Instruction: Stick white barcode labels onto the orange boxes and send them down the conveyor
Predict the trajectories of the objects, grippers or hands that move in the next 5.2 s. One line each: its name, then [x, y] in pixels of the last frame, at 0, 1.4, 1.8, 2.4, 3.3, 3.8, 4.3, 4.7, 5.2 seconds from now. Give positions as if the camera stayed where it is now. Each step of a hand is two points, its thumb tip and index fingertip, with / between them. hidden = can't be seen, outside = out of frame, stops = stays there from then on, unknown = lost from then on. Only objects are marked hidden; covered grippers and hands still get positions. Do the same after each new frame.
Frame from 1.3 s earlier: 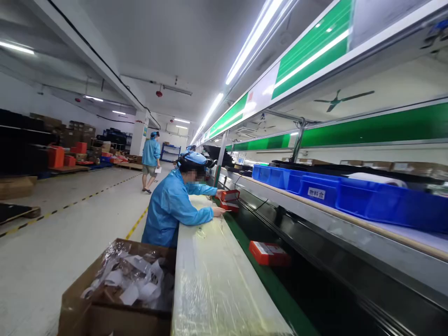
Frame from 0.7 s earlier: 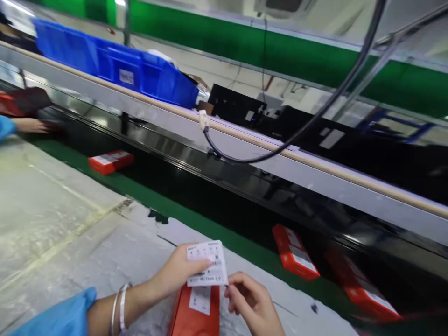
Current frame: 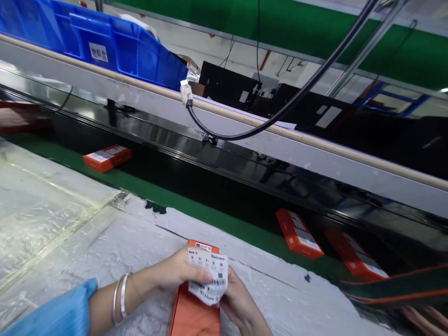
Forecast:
orange phone box: [197, 301] [197, 301] [197, 301] [193, 295] [269, 226] stops
orange phone box: [107, 157] [107, 157] [107, 157] [107, 157] [146, 172] [169, 214] [212, 291] [201, 280] [201, 280]
white barcode label: [208, 275] hidden hidden [187, 318] [272, 231] stops
white barcode label: hidden hidden hidden hidden hidden hidden [205, 308] [195, 276] [209, 265]

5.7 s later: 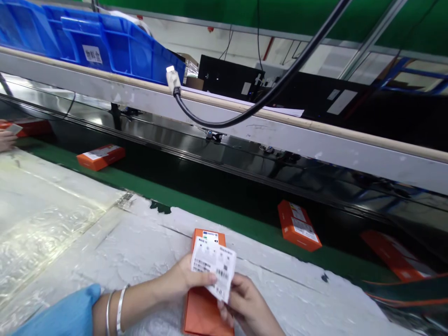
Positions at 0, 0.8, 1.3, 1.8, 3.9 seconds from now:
orange phone box: [102, 157] [102, 157] [102, 157] [102, 157] [185, 200]
white barcode label: [214, 268] [210, 296] [206, 303] [205, 301] [262, 212]
white barcode label: hidden hidden hidden [112, 164] [176, 198]
left hand: [221, 283]/[225, 275] [163, 298]/[171, 277] unknown
right hand: [216, 288]/[214, 290] [223, 284]/[234, 298] [218, 289]/[231, 301] [218, 289]/[230, 301] [250, 287]/[236, 268]

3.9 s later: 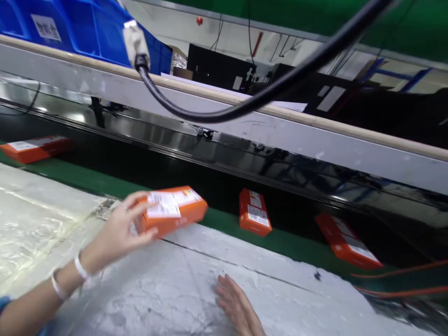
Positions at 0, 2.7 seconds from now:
orange phone box: [171, 209] [197, 330]
white barcode label: [162, 204] outside
right hand: [246, 301]/[231, 279] outside

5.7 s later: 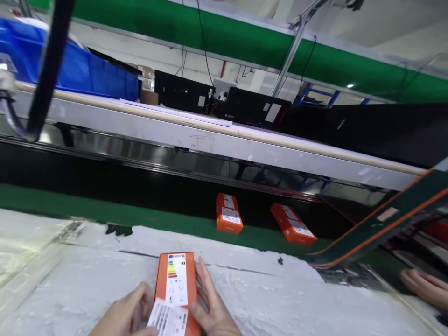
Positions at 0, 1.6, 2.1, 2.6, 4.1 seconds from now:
orange phone box: [176, 293] [174, 308] stops
white barcode label: hidden [154, 292] [162, 322] [166, 335] [163, 334]
right hand: [195, 302]/[200, 259] [174, 291]/[169, 288] [185, 301]/[195, 311] [185, 314]/[197, 322] [183, 315]/[196, 323]

